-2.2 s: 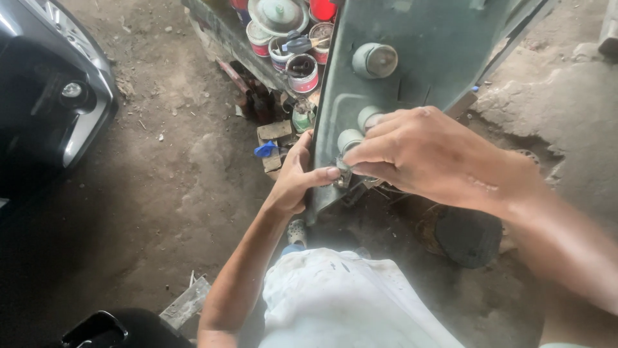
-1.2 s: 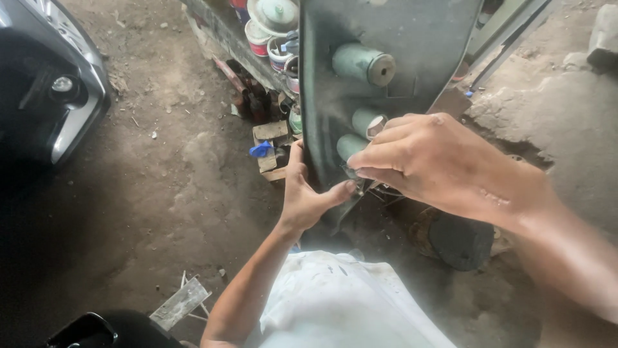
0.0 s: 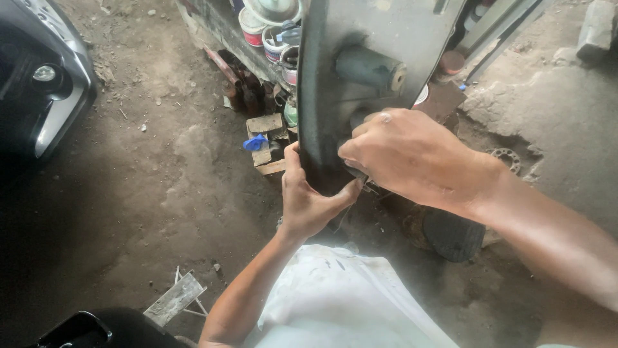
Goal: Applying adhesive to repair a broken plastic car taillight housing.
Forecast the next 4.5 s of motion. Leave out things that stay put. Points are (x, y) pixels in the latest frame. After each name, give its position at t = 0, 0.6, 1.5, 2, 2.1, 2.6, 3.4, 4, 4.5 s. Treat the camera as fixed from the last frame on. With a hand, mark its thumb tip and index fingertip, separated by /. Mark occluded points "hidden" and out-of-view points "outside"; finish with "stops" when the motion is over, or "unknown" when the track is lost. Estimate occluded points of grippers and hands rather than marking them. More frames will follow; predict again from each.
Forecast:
grey plastic taillight housing: (362, 60) (379, 67) (322, 44) (301, 45) (298, 43) (310, 44) (299, 34) (334, 40) (323, 40)
left hand: (359, 181)/(321, 144) (331, 179)/(328, 139) (337, 180)/(305, 131) (330, 173)/(294, 128) (326, 174)/(296, 129) (335, 174)/(299, 129) (320, 156)/(294, 116) (346, 168)/(309, 127) (336, 164)/(303, 122)
right hand: (359, 156)/(369, 162) (358, 180)/(364, 171) (354, 225)/(359, 155) (364, 231)/(383, 153) (365, 232)/(382, 153) (344, 245)/(355, 158) (371, 223)/(388, 157) (345, 227)/(360, 152) (366, 228)/(366, 186)

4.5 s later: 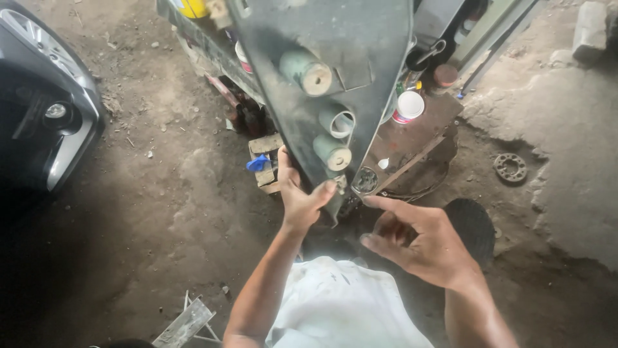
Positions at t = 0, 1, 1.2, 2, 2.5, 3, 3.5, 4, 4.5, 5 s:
grey plastic taillight housing: (319, 60) (331, 60) (322, 61) (334, 68) (330, 69) (314, 87) (321, 92) (310, 79) (281, 69) (242, 79)
small white glue bottle: (383, 163) (383, 163) (383, 163) (383, 163) (383, 163) (383, 163) (383, 163) (383, 163) (383, 163) (403, 163)
left hand: (337, 180)/(302, 139) (344, 189)/(307, 145) (330, 185)/(303, 139) (350, 187)/(295, 159) (335, 189)/(275, 158) (301, 189)/(275, 159) (304, 200)/(286, 168) (320, 186)/(258, 154) (306, 188)/(264, 152) (282, 188)/(241, 153)
right hand: (370, 243)/(368, 200) (358, 262)/(359, 192) (369, 251)/(370, 193) (345, 224)/(340, 173) (325, 230)/(322, 171) (316, 246)/(319, 185) (293, 244)/(305, 172) (425, 210)/(438, 196) (399, 202)/(409, 191) (396, 180)/(406, 176)

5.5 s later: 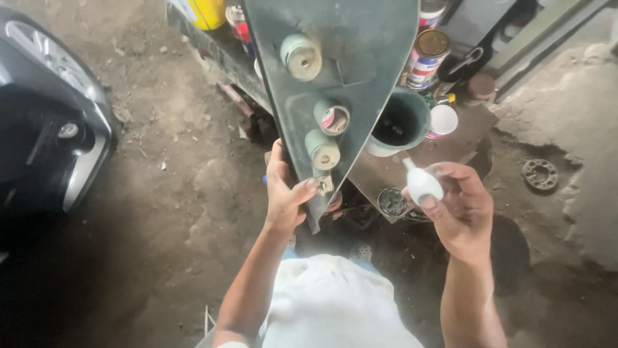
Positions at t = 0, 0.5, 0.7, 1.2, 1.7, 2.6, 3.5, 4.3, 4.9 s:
grey plastic taillight housing: (328, 56) (323, 55) (327, 56) (331, 48) (324, 46) (317, 49) (308, 49) stops
small white glue bottle: (423, 185) (393, 163) (387, 160) (358, 160) (346, 154) (336, 155) (343, 159) (342, 166) (355, 168)
left hand: (317, 181)/(301, 136) (302, 182)/(297, 127) (299, 182)/(301, 127) (297, 180)/(309, 125) (290, 178)/(308, 121) (294, 175)/(311, 134) (291, 174)/(304, 130) stops
right hand: (427, 198)/(435, 171) (406, 174)/(423, 134) (399, 173)/(420, 118) (377, 172)/(386, 119) (362, 166)/(381, 114) (360, 166)/(372, 118) (364, 169)/(379, 122) (365, 177)/(379, 132) (376, 181)/(394, 133)

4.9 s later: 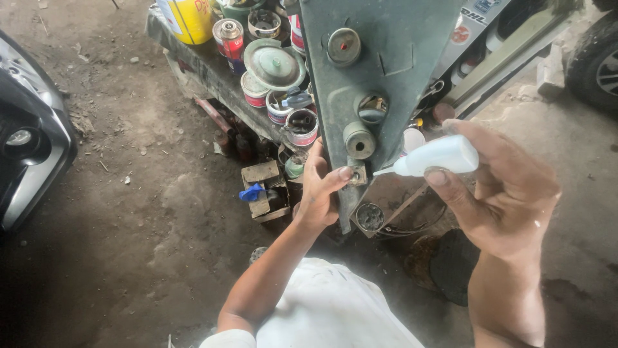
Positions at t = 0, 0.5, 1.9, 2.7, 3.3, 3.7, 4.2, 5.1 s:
grey plastic taillight housing: (369, 56) (369, 56) (384, 62) (375, 57) (382, 60) (383, 60) (376, 58) (381, 58)
small white glue bottle: (437, 157) (439, 156) (437, 153) (431, 168) (422, 168) (423, 169) (419, 172) (421, 183)
left hand: (349, 171)/(344, 128) (349, 170)/(343, 128) (349, 175)/(358, 152) (376, 181)/(332, 141) (380, 179)/(334, 141) (381, 179)/(330, 142) (376, 179)/(329, 132) (379, 188)/(332, 135)
right hand: (439, 172)/(460, 131) (441, 172)/(461, 129) (439, 164)/(459, 127) (433, 176)/(463, 152) (425, 179)/(450, 151) (421, 181)/(447, 150) (417, 181)/(439, 155) (422, 192)/(447, 163)

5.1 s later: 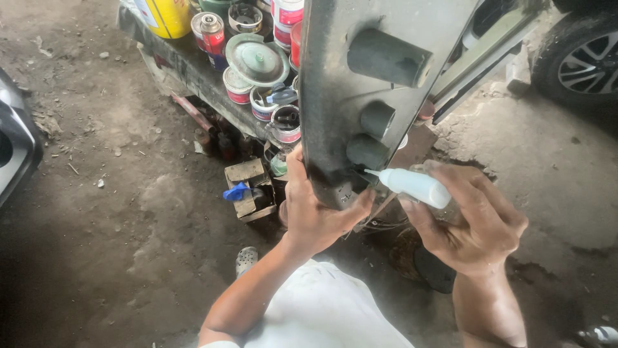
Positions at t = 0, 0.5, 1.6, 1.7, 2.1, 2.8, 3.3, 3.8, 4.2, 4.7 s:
grey plastic taillight housing: (372, 60) (368, 61) (359, 66) (362, 65) (359, 66) (366, 66) (371, 73) stops
small white glue bottle: (414, 186) (411, 186) (452, 135) (467, 129) (448, 153) (408, 181) (404, 180) (404, 181) (405, 183) (403, 186)
left hand: (372, 191)/(323, 139) (371, 189)/(320, 138) (359, 185)/(320, 140) (359, 185)/(320, 139) (365, 188)/(319, 145) (374, 192)/(316, 139) stops
right hand: (415, 195)/(440, 166) (406, 194)/(431, 168) (467, 149)/(472, 137) (481, 146)/(489, 132) (452, 164)/(474, 135) (403, 187)/(430, 162) (397, 186)/(422, 163) (397, 189)/(423, 161) (396, 192)/(419, 167) (395, 193)/(415, 171)

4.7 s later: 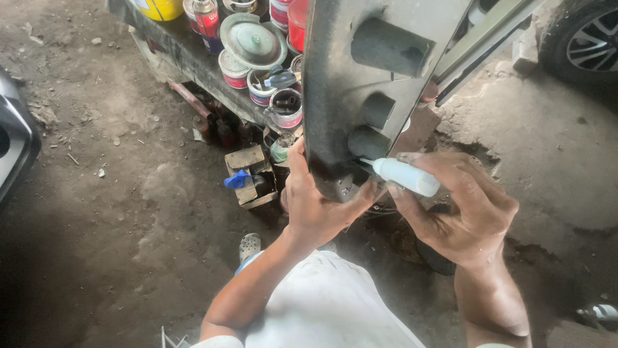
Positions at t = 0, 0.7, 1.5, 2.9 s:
grey plastic taillight housing: (373, 54) (340, 31) (346, 27) (344, 70)
small white glue bottle: (406, 176) (513, 167) (505, 165) (467, 154)
left hand: (377, 183)/(320, 129) (360, 163)/(304, 118) (365, 144)/(310, 103) (292, 133)/(301, 137)
right hand: (397, 184)/(418, 160) (513, 174)/(537, 158) (508, 175)/(529, 162) (457, 161)/(473, 141)

